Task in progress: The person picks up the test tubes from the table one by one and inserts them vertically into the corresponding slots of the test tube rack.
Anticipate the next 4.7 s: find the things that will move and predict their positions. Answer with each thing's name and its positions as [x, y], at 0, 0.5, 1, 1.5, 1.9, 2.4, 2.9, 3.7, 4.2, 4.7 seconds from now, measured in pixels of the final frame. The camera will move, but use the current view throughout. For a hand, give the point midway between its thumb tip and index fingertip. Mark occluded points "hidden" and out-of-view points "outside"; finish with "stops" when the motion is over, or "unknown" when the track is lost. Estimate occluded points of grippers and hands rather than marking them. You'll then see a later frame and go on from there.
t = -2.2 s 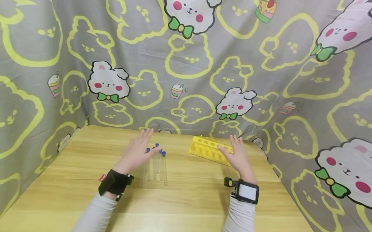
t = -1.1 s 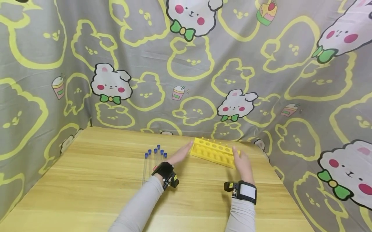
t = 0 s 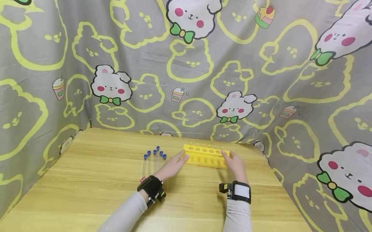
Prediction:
yellow test tube rack: [206, 156] [197, 156] stops
clear test tube with blue cap: [144, 171] [144, 171] [144, 171] [144, 171] [144, 171] [143, 173] [143, 171] [144, 151] [169, 134] [200, 135]
left hand: [190, 153] [181, 154] [173, 148] [149, 151] [147, 163] [147, 166] [149, 162] [149, 142] [175, 124] [207, 127]
right hand: [231, 152] [221, 153] stops

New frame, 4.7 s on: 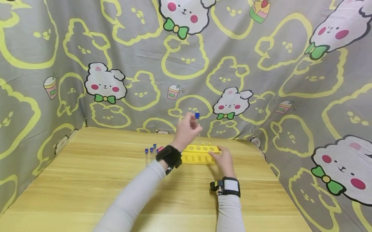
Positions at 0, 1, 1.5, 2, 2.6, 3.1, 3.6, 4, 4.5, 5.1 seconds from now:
clear test tube with blue cap: [195, 132] [213, 142] [212, 148] stops
left hand: [202, 124] [219, 135] [218, 141] [217, 142] [217, 141] [215, 139] [192, 129] [162, 129] [149, 152] [150, 157]

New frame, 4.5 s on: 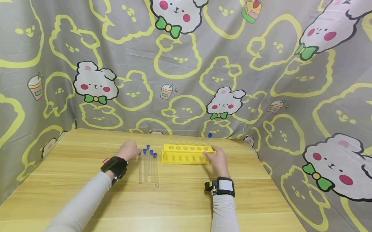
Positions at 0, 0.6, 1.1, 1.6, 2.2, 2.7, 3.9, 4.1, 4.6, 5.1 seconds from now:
clear test tube with blue cap: [140, 167] [140, 167] [138, 165] [137, 160] [151, 143] [171, 136] [199, 143] [199, 145] [199, 148] [199, 148]
left hand: [142, 153] [143, 158] [142, 155] [144, 147] [160, 132] [179, 124] [206, 132] [206, 134] [205, 139] [205, 139]

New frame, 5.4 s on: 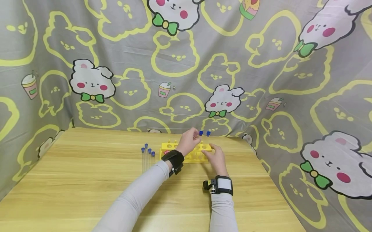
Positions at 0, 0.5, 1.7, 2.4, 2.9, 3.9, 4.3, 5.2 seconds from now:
clear test tube with blue cap: [144, 164] [144, 164] [144, 164] [142, 165] [141, 163] [151, 141] [166, 133] [190, 137]
left hand: [204, 137] [200, 138] [144, 152] [145, 155] [145, 151] [153, 128] [169, 121] [195, 125]

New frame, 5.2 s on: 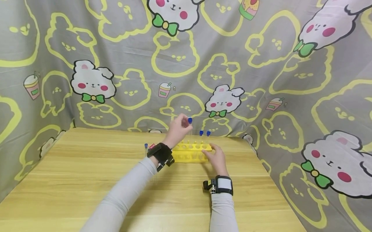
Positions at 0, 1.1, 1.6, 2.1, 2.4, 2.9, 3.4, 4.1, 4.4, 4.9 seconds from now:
clear test tube with blue cap: [189, 137] [192, 146] stops
left hand: [194, 125] [196, 136] [197, 136] [185, 136] [170, 134] [148, 146] [149, 150] [147, 151] [146, 148] [149, 138]

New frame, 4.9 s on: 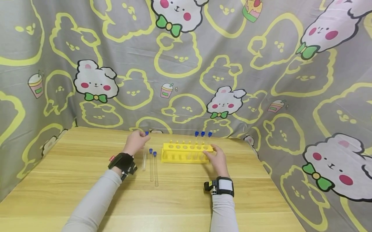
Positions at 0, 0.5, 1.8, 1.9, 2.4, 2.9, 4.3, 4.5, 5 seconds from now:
clear test tube with blue cap: [145, 151] [158, 142] [186, 142] [186, 144] stops
left hand: [150, 138] [162, 128] [190, 131] [190, 132] [190, 136] [190, 136] [152, 154] [153, 156] [153, 158]

